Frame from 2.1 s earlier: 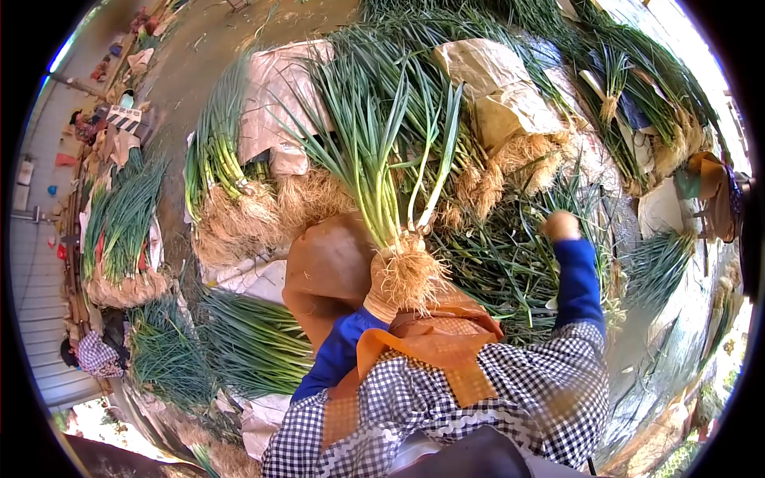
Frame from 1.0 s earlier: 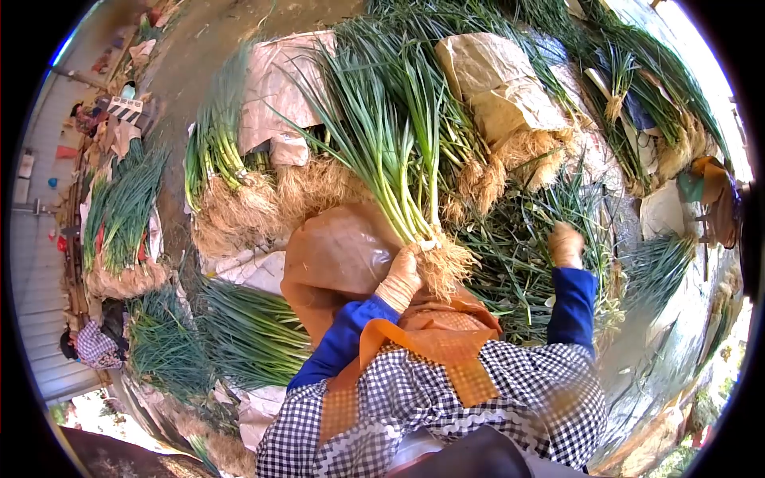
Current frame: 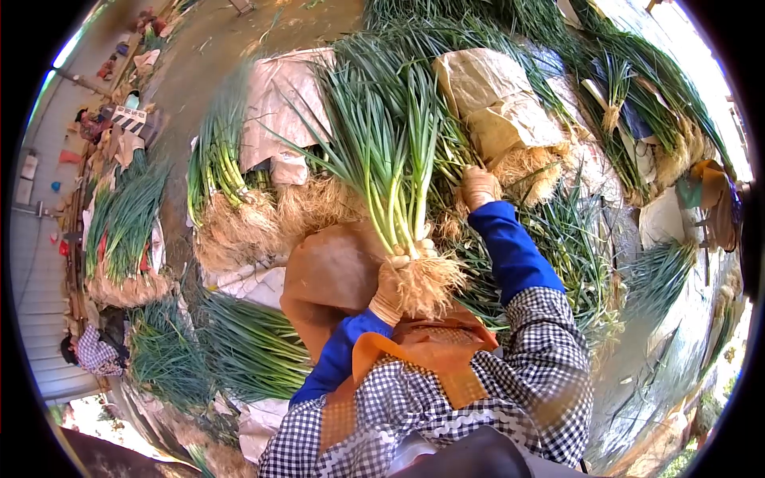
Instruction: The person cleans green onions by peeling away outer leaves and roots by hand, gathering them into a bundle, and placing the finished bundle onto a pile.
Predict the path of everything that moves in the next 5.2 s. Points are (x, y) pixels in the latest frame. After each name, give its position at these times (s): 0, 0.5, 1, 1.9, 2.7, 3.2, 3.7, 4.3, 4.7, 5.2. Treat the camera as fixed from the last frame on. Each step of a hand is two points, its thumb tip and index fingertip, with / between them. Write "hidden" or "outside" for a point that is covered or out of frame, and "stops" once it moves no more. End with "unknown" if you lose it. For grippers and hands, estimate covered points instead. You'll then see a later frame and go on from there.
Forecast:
thick bundle of green onions: (394, 191) (368, 206) (389, 202) stops
left hand: (407, 258)/(416, 239) (409, 271)/(418, 244) (431, 267)/(438, 261) (422, 264)/(429, 251) (422, 263)/(430, 250) (417, 262)/(422, 250) (419, 262)/(424, 250) (428, 266)/(432, 259) (420, 261)/(427, 248) (418, 261)/(424, 252)
right hand: (465, 173)/(470, 175) (473, 231)/(462, 231) (438, 207)/(440, 212) (493, 293)/(494, 291) (447, 263)/(457, 265) (431, 243)/(444, 243) (440, 210)/(428, 220) (418, 194)/(435, 193) (490, 245)/(489, 257) (437, 247)/(434, 246)

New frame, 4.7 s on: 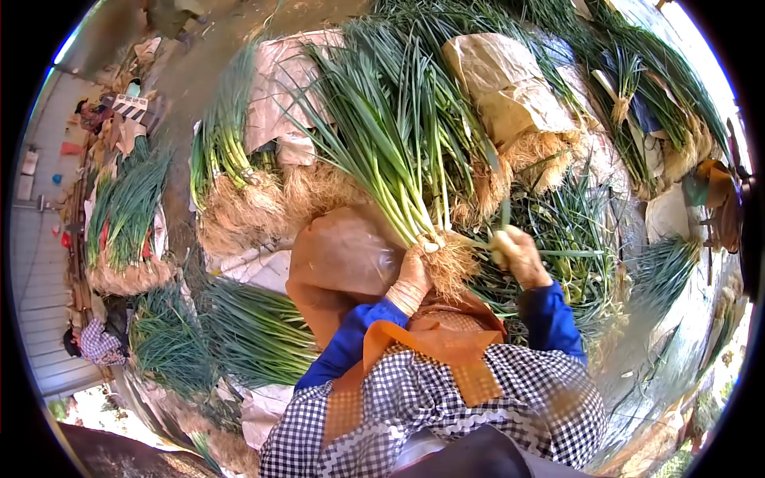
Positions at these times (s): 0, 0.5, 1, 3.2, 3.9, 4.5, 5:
thick bundle of green onions: (398, 183) (399, 184) (399, 186) (260, 423) (263, 376) (253, 388) hidden
left hand: (431, 245)/(438, 232) (429, 245)/(435, 235) (429, 245)/(435, 231) (288, 421)/(278, 419) (311, 381)/(313, 374) (260, 335)/(238, 340) (295, 174)/(269, 145)
right hand: (503, 231)/(502, 243) (448, 231)/(445, 230) (469, 216)/(453, 213) (279, 410)/(294, 410) (369, 243)/(366, 246) (451, 145)/(463, 115) (422, 129)/(418, 104)

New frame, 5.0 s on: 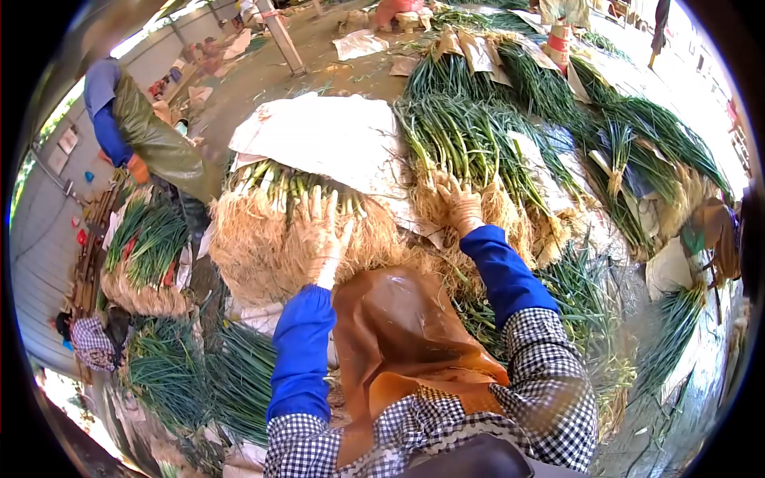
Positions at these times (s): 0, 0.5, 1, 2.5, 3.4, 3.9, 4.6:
small bunch of green onions: hidden hidden (473, 222) (487, 228) (451, 228) (357, 187) (396, 212)
left hand: (348, 223)/(333, 196) (356, 218)/(344, 201) (475, 282)/(480, 279) (457, 291)/(462, 291) (459, 290)/(470, 293) (390, 247)/(402, 241) (427, 277)/(428, 273)
right hand: (445, 206)/(442, 185) (489, 223)/(490, 228) (476, 242)/(474, 246) (499, 340)/(497, 337) (466, 262)/(460, 273) (463, 230)/(475, 235) (450, 259)/(452, 265)

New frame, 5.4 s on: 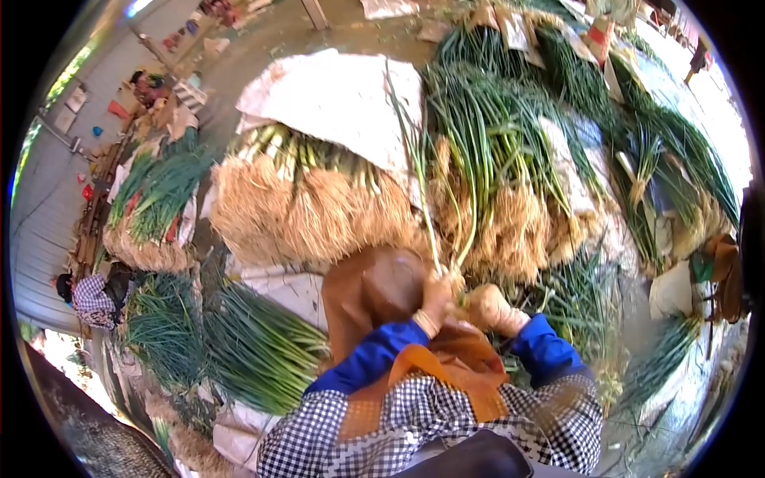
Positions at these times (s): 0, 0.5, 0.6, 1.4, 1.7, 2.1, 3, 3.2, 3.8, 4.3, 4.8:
small bunch of green onions: (440, 209) (441, 219) (439, 219) (442, 214) (405, 187) (425, 190) (438, 206) (434, 209) (435, 212) (447, 210) (450, 212)
left hand: (450, 271)/(447, 272) (448, 277)/(456, 278) (441, 277)/(451, 279) (454, 277)/(454, 268) (415, 245)/(419, 241) (453, 258)/(453, 255) (467, 269)/(463, 264) (459, 267)/(458, 261) (461, 268)/(462, 259) (450, 263)/(456, 261) (463, 266)/(465, 268)
right hand: (458, 303)/(470, 302) (459, 244)/(445, 251) (460, 251)/(450, 257) (460, 265)/(460, 264) (498, 316)/(499, 310) (482, 219)/(490, 219) (477, 239)/(488, 244) (472, 317)/(476, 317) (471, 250)/(475, 237) (483, 270)/(487, 269) (483, 254)/(491, 264)

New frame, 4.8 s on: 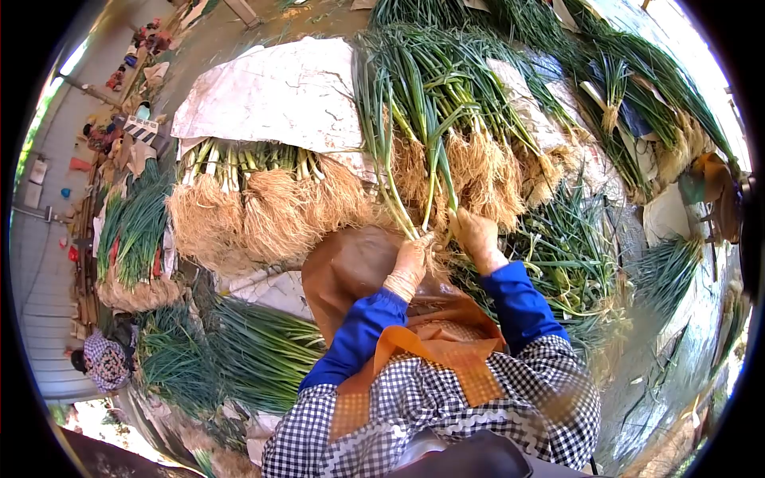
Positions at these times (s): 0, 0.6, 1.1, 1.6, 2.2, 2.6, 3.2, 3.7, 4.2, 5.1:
small bunch of green onions: (404, 179) (399, 184) (390, 190) (412, 183) (146, 143) (331, 178) (386, 183) (386, 187) (394, 183) (389, 189)
left hand: (430, 232)/(434, 233) (427, 240)/(430, 232) (435, 251)/(435, 237) (432, 241)/(443, 231) (147, 311)/(157, 333) (404, 238)/(409, 231) (437, 244)/(432, 247) (439, 245)/(431, 245) (429, 244)/(431, 243) (430, 249)/(434, 250)
right hand: (449, 215)/(461, 224) (442, 235)/(440, 226) (432, 242)/(424, 229) (508, 262)/(504, 262) (415, 165)/(437, 157) (440, 186)/(433, 193) (463, 219)/(473, 230) (431, 202)/(445, 168) (475, 284)/(462, 297) (449, 203)/(444, 201)

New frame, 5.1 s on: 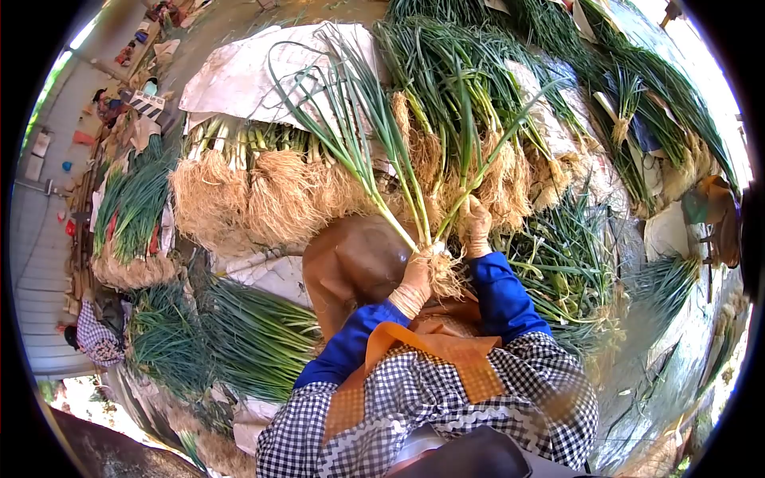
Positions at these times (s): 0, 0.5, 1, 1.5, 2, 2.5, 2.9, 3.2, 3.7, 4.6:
small bunch of green onions: (400, 179) (378, 179) (389, 177) (382, 171) (384, 173) (387, 175) (392, 176) (397, 180) (393, 176) (390, 171)
single green onion: hidden hidden hidden (444, 166) (439, 170) (439, 165) (444, 166) (445, 170) (447, 172) (477, 198)
left hand: (437, 244)/(440, 244) (429, 236)/(430, 230) (422, 231)/(430, 230) (431, 243)/(430, 234) (425, 243)/(426, 236) (433, 243)/(430, 240) (440, 244)/(438, 240) (441, 246)/(439, 237) (435, 237)/(435, 233) (428, 224)/(429, 222)
right hand: (459, 199)/(454, 197) (429, 219)/(440, 221) (507, 250)/(516, 243) (432, 212)/(435, 203) (432, 232)/(437, 226) (437, 201)/(449, 205) (449, 211)/(451, 221) (445, 210)/(447, 211) (451, 222)/(460, 233) (501, 274)/(501, 286)

